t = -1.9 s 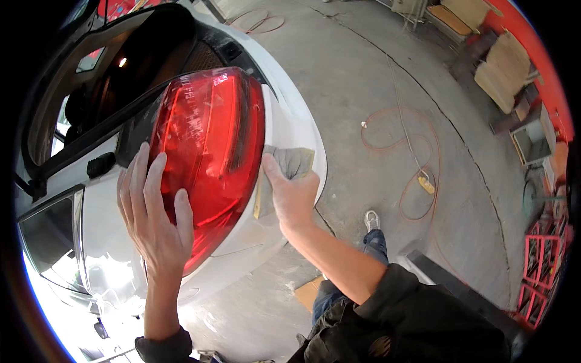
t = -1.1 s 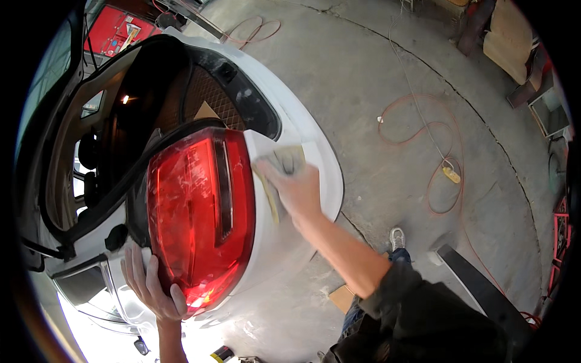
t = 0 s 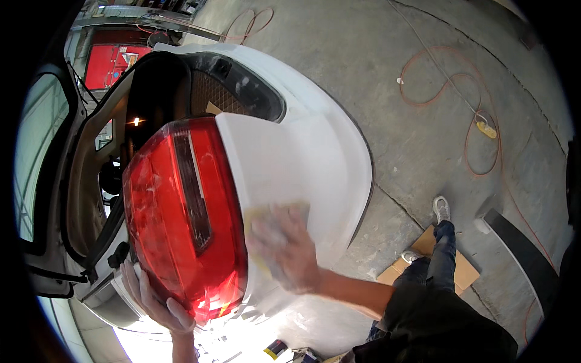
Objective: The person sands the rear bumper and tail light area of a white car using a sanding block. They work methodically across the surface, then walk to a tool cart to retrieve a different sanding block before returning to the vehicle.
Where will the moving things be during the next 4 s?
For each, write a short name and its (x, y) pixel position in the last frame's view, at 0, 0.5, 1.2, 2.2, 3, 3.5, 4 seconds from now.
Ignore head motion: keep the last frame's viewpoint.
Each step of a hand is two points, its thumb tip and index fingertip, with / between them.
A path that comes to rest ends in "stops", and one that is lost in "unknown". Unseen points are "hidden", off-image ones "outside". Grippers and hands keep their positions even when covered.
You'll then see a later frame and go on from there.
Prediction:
yellow and grey sanding sponge: (274, 234) (280, 256) (312, 133) (360, 180) (273, 121) (285, 189) (283, 270)
left hand: (168, 299)/(139, 268) (163, 296)/(136, 266) (167, 297)/(140, 267) (177, 289)/(156, 263) (181, 289)/(162, 264) (175, 287)/(158, 261) (170, 278)/(150, 255)
right hand: (262, 255)/(246, 238) (258, 285)/(255, 253) (303, 144)/(303, 118) (364, 159)/(357, 151) (238, 103)/(248, 105) (263, 162)/(269, 161) (268, 260)/(273, 255)

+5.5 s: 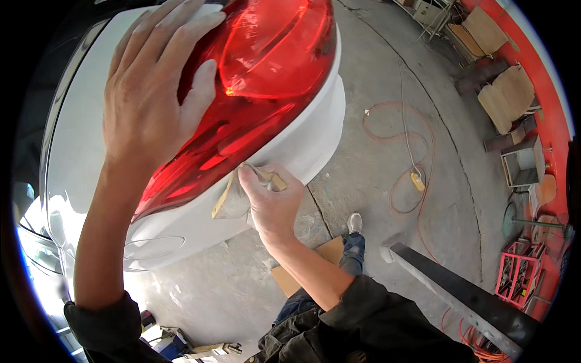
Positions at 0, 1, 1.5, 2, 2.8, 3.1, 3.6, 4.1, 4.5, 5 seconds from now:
yellow and grey sanding sponge: (241, 191) (258, 176) (257, 183) (281, 156) (328, 62) (337, 91) (335, 149) (316, 137) (299, 126) (289, 136)
left hand: (195, 62)/(218, 14) (180, 60)/(203, 19) (178, 64)/(197, 16) (171, 77)/(184, 26) (150, 113)/(155, 61) (179, 84)/(186, 40) (217, 156)/(193, 120) (262, 191)/(245, 191) (278, 191)/(260, 189) (277, 192)/(261, 190)
right hand: (244, 166)/(248, 174) (246, 171)/(251, 167) (240, 172)/(243, 170) (284, 131)/(283, 136) (320, 32)/(317, 42) (334, 55)/(334, 60) (348, 126)/(344, 123) (313, 154)/(314, 146) (281, 139)/(288, 132) (281, 155)/(276, 149)

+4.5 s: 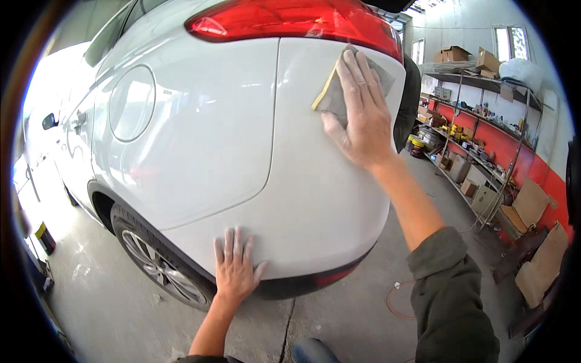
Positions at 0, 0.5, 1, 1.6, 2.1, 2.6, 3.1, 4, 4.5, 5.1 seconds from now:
yellow and grey sanding sponge: (352, 91) (337, 104) (327, 155) (308, 79) (308, 90) (311, 100) (312, 146) (272, 211) (252, 218) (272, 240)
left hand: (261, 265)/(246, 238) (258, 267)/(246, 242) (268, 312)/(259, 289) (264, 321)/(252, 301) (256, 323)/(242, 305) (259, 322)/(247, 304) (263, 330)/(250, 310) (274, 337)/(261, 316) (276, 338)/(263, 319) (277, 346)/(270, 331)
right hand: (324, 122)/(342, 71) (312, 149)/(320, 93) (307, 174)/(304, 126) (286, 117)/(285, 67) (288, 118)/(285, 69) (298, 146)/(287, 100) (293, 188)/(280, 148) (286, 241)/(260, 212) (268, 251)/(243, 224) (281, 258)/(257, 248)

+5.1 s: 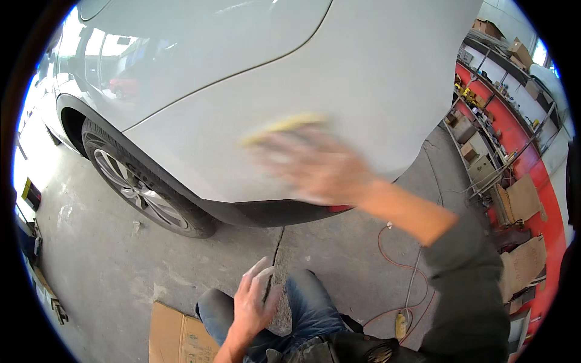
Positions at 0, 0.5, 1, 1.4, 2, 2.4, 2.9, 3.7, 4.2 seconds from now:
yellow and grey sanding sponge: (289, 145) (216, 159) (235, 154) (404, 145) (453, 104) (297, 127) (366, 39) (251, 121) (292, 105)
left hand: (274, 290)/(268, 271) (273, 291)/(266, 274) (241, 313)/(236, 302) (241, 305)/(238, 294) (248, 302)/(247, 294) (252, 306)/(252, 296) (256, 304)/(255, 295) (260, 299)/(259, 289) (248, 302)/(246, 292)
right hand: (296, 173)/(267, 154) (233, 192)/(208, 171) (243, 190)/(218, 166) (384, 178)/(373, 151) (426, 130)/(442, 88) (294, 165)/(278, 126) (344, 97)/(337, 47) (269, 169)/(242, 123) (287, 160)/(257, 109)

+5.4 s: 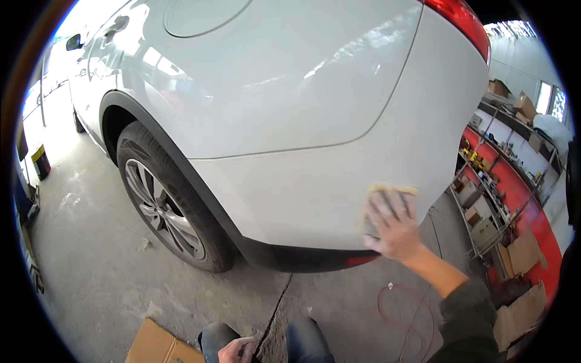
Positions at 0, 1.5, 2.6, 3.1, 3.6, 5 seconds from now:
yellow and grey sanding sponge: (389, 211) (395, 207) (383, 156) (422, 91) (428, 75) (333, 223)
left hand: (255, 345)/(254, 339) (260, 341)/(258, 336) (237, 339)/(238, 333) (240, 341)/(239, 332) (281, 343)/(281, 337) (291, 356)/(294, 350)
right hand: (360, 236)/(359, 205) (377, 233)/(392, 210) (361, 186)/(378, 161) (386, 125)/(406, 97) (401, 113)/(412, 79) (326, 244)/(315, 239)

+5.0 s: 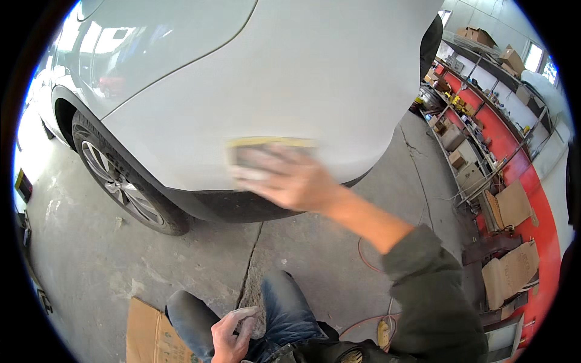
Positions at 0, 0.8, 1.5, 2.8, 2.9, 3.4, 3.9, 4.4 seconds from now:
yellow and grey sanding sponge: (268, 159) (356, 164) (391, 135) (398, 158) (386, 170) (380, 178) (362, 189) (272, 199)
left hand: (247, 320)/(250, 313) (243, 328)/(245, 323) (216, 332)/(219, 325) (272, 303)/(265, 287) (262, 308)/(255, 292) (225, 327)/(219, 313) (230, 325)/(223, 311) (239, 311)/(233, 299)
right hand: (262, 185)/(247, 181) (332, 182)/(326, 175) (374, 130)/(399, 125) (390, 170)/(392, 159) (382, 169)/(388, 158) (371, 172)/(380, 167) (358, 182)/(362, 178) (294, 185)/(298, 189)

